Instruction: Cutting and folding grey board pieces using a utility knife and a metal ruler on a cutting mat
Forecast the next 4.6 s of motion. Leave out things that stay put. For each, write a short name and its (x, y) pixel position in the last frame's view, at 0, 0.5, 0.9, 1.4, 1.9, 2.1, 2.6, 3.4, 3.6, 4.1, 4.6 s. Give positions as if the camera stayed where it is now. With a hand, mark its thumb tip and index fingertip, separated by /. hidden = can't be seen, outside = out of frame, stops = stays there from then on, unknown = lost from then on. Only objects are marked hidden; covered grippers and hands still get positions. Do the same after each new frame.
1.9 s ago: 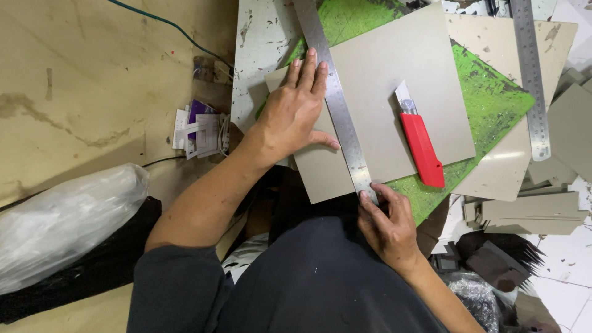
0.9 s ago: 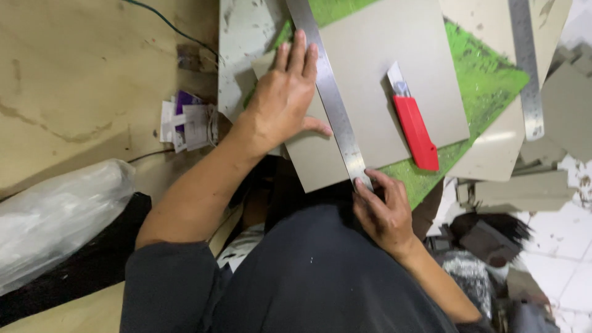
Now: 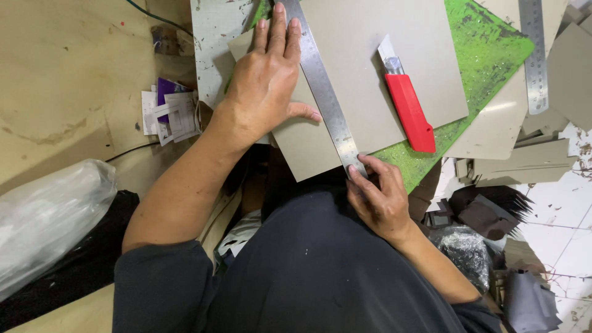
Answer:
red utility knife: (406, 100) (406, 100) (406, 100) (399, 92) (336, 47) (325, 37) (329, 54) (469, 176) (472, 128) (419, 124) (403, 123)
left hand: (321, 124)/(294, 21) (334, 120)/(292, 16) (339, 122)/(292, 20) (336, 124)/(295, 28) (329, 136)/(296, 37) (328, 137)/(294, 36) (334, 129)/(302, 31) (335, 132)/(298, 35) stops
right hand: (350, 181)/(351, 167) (349, 184)/(349, 170) (348, 185)/(347, 172) (394, 121)/(414, 91) (342, 83)/(335, 48) (333, 71)/(324, 36) (346, 94)/(325, 52) (454, 215)/(480, 167) (485, 153)/(468, 117) (428, 143)/(411, 123) (403, 141)/(392, 118)

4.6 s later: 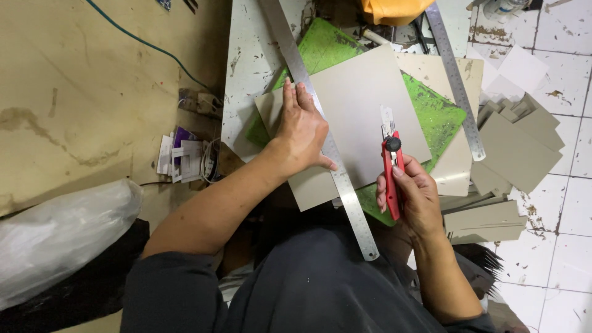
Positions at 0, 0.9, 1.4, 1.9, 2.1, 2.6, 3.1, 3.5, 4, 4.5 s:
red utility knife: (391, 162) (325, 95) (339, 135) (375, 218) (379, 157) (323, 92) (367, 206) (373, 217) (327, 96) (338, 134)
right hand: (396, 170)/(385, 156) (337, 117)/(328, 91) (346, 165)/(343, 131) (417, 273)/(382, 220) (395, 193)/(383, 156) (342, 117)/(328, 89) (385, 253)/(372, 206) (403, 268)/(379, 218) (345, 123)/(333, 94) (356, 169)/(341, 131)

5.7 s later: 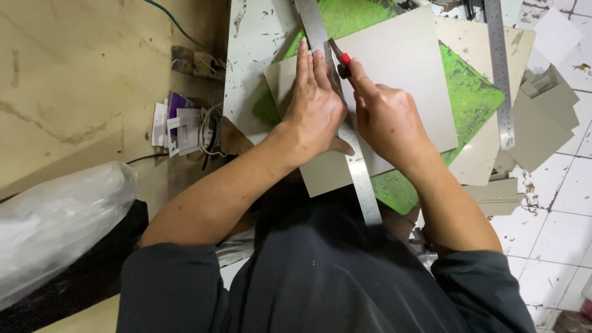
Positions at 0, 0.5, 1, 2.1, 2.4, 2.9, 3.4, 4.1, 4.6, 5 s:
long steel ruler: (338, 100) (341, 109) (340, 105) (343, 110) (339, 104) (337, 100) (344, 113) (337, 99) (341, 109) (339, 108)
red utility knife: (347, 64) (383, 198) (379, 116) (386, 210) (415, 154) (342, 61) (383, 201) (348, 58) (376, 180) (399, 198)
left hand: (356, 156)/(331, 83) (353, 157)/(327, 66) (354, 159)/(324, 84) (353, 156)/(328, 65) (355, 159)/(327, 73) (353, 157)/(333, 81) (353, 156)/(314, 89) (355, 158)/(319, 99) (352, 160)/(327, 69) (352, 160)/(328, 76)
right hand: (364, 97)/(353, 62) (405, 248)/(388, 199) (392, 149)/(387, 115) (402, 259)/(393, 214) (423, 191)/(425, 154) (363, 90)/(347, 59) (400, 247)/(390, 205) (369, 91)/(355, 55) (409, 228)/(382, 180) (410, 250)/(406, 197)

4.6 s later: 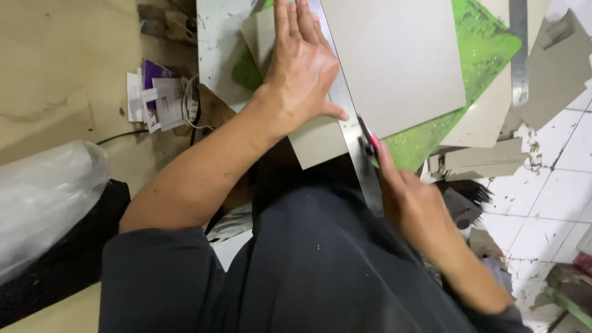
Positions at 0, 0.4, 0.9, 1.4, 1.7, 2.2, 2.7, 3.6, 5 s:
red utility knife: (375, 145) (400, 164) (329, 1) (380, 166) (390, 171) outside (379, 164) (327, 16) (358, 106)
left hand: (348, 125)/(316, 18) (348, 125)/(318, 27) (348, 124)/(326, 29) (348, 124)/(316, 18) (348, 124)/(314, 15) (350, 126)/(315, 30) (350, 125)/(316, 18) (345, 127)/(326, 27) (350, 126)/(315, 21)
right hand: (410, 195)/(381, 145) (411, 219)/(407, 163) (356, 39)/outside (395, 215)/(388, 169) (413, 221)/(399, 172) (362, 44)/outside (394, 210)/(386, 166) (355, 57)/(332, 14) (376, 150)/(361, 103)

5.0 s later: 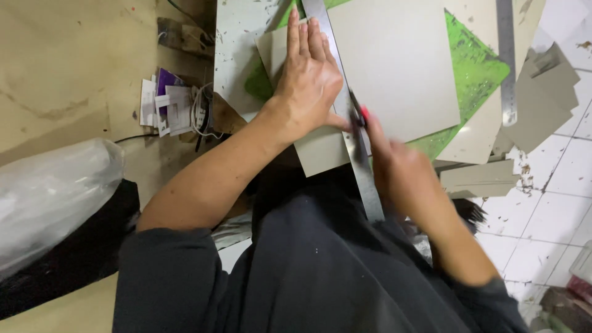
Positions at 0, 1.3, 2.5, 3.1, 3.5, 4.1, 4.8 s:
long steel ruler: (337, 80) (365, 50) (390, 42) (390, 42) (390, 42) (388, 45) (450, 30)
red utility knife: (364, 115) (449, 208) (346, 63) (327, 46) (351, 109) (437, 153) (515, 139)
narrow grey board stack: hidden (309, 109) (314, 114) (310, 111) (307, 111) (307, 121) (289, 118)
left hand: (355, 135)/(327, 38) (284, 47)/(270, 39) (322, 99)/(308, 45) (322, 99)/(308, 46) (331, 99)/(307, 44) (281, 99)/(229, 72) (253, 131)/(238, 106)
right hand: (381, 156)/(368, 112) (421, 200)/(445, 202) (353, 96)/(350, 59) (329, 91)/(331, 45) (371, 147)/(355, 106) (409, 171)/(444, 169) (480, 143)/(505, 143)

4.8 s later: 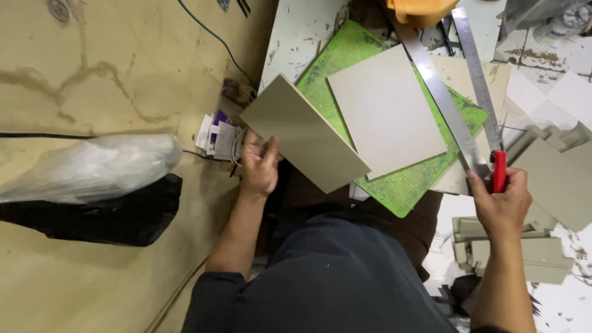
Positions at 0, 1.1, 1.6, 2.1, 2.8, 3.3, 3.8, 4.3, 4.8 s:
long steel ruler: (435, 85) (447, 93) stops
red utility knife: (500, 166) (457, 100) stops
narrow grey board stack: (303, 133) (390, 119) (397, 123) (400, 123) (400, 125) (400, 123) (397, 120) (402, 119) (402, 124)
left hand: (276, 139)/(268, 122) (349, 114)/(341, 101) (349, 104)/(336, 75) (345, 105)/(336, 78) (349, 107)/(339, 86) (344, 97)/(343, 87) (346, 100)/(343, 84) (341, 107)/(335, 84) (340, 108)/(337, 84)
right hand: (473, 175)/(497, 176) (436, 156)/(443, 147) (451, 152)/(467, 130) (454, 152)/(476, 130) (455, 152)/(473, 130) (448, 152)/(471, 129) (462, 138)/(451, 135) (464, 139)/(455, 125) (465, 144)/(446, 137)

